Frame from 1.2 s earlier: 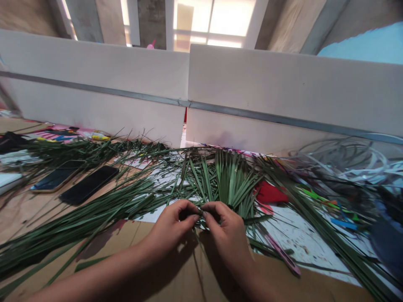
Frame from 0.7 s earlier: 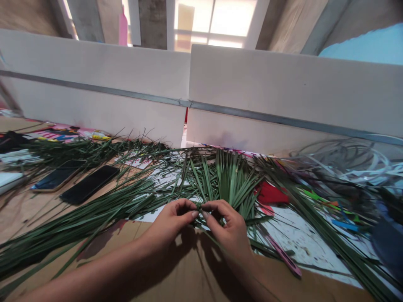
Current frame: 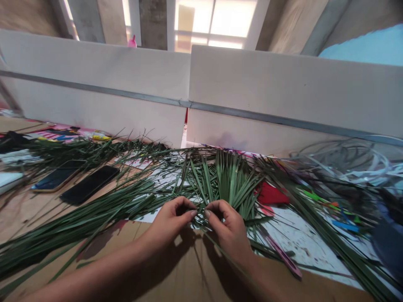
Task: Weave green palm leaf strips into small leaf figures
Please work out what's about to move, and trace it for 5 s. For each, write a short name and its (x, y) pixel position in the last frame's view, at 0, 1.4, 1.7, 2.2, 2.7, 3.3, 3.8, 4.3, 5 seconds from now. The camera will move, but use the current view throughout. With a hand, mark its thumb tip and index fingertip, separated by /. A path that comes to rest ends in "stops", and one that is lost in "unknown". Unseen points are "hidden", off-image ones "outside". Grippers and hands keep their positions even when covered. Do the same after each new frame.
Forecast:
small woven palm leaf figure: (200, 217) (199, 217) (198, 217) (202, 220) (198, 216) (201, 205) (197, 205) (192, 209) (199, 216)
left hand: (201, 213)/(195, 212) (197, 214)/(200, 214) (195, 213)/(194, 219) (198, 217)/(198, 217) (197, 209)/(190, 223) (184, 196)/(186, 208) (191, 194)/(190, 186) (192, 203)/(191, 202) (199, 214)/(205, 210)
right hand: (208, 211)/(207, 216) (205, 211)/(204, 219) (208, 210)/(212, 223) (210, 209)/(211, 228) (201, 213)/(198, 211) (209, 209)/(211, 208) (207, 211)/(208, 211) (206, 214)/(206, 216) (204, 214)/(207, 217)

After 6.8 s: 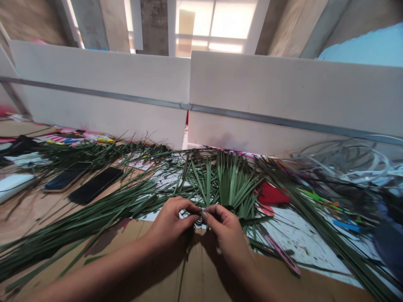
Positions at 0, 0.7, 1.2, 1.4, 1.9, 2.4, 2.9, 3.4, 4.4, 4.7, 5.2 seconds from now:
right hand: (202, 212)/(203, 218) (201, 215)/(201, 219) (204, 212)/(204, 215) (203, 214)/(203, 218) (207, 211)/(206, 211) (207, 214)/(204, 215) stops

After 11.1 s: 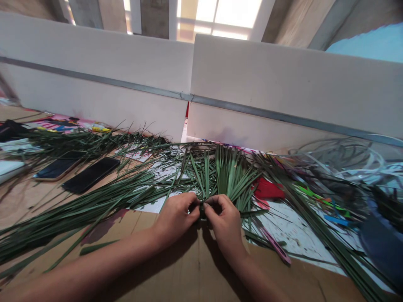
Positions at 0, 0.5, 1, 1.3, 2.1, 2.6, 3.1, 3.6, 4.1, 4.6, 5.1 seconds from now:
left hand: (195, 207)/(198, 210) (194, 206)/(199, 207) (192, 208)/(197, 211) (194, 210)/(199, 215) (195, 208)/(197, 210) (195, 205)/(195, 210) (196, 206)/(200, 207) (195, 205)/(200, 202) (199, 206)/(204, 205) stops

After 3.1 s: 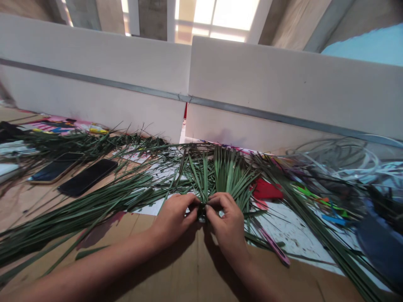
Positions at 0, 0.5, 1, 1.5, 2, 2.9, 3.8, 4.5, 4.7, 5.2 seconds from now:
left hand: (194, 208)/(199, 209) (194, 207)/(199, 204) (197, 208)/(203, 207) (196, 207)/(201, 207) (200, 210)/(200, 208) (200, 212)/(194, 203) (201, 209)/(194, 202) (202, 211)/(198, 207) (198, 212)/(194, 205) (197, 212)/(199, 210)
right hand: (211, 206)/(209, 210) (208, 199)/(207, 204) (205, 204)/(205, 207) (204, 204)/(204, 207) (202, 205)/(202, 211) (206, 201)/(206, 206) (204, 204)/(205, 206) (203, 208)/(205, 211) (205, 211)/(205, 213) (204, 212)/(200, 208)

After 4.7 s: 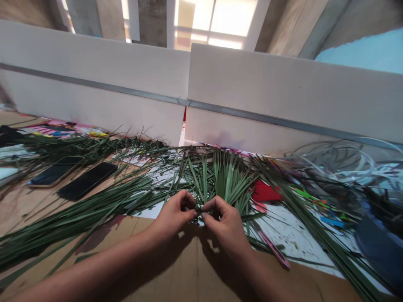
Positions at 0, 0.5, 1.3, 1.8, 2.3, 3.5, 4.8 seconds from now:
left hand: (197, 215)/(194, 208) (197, 215)/(199, 212) (200, 214)/(196, 208) (195, 212)/(201, 212) (196, 212)/(201, 213) (198, 209)/(201, 212) (199, 206)/(199, 206)

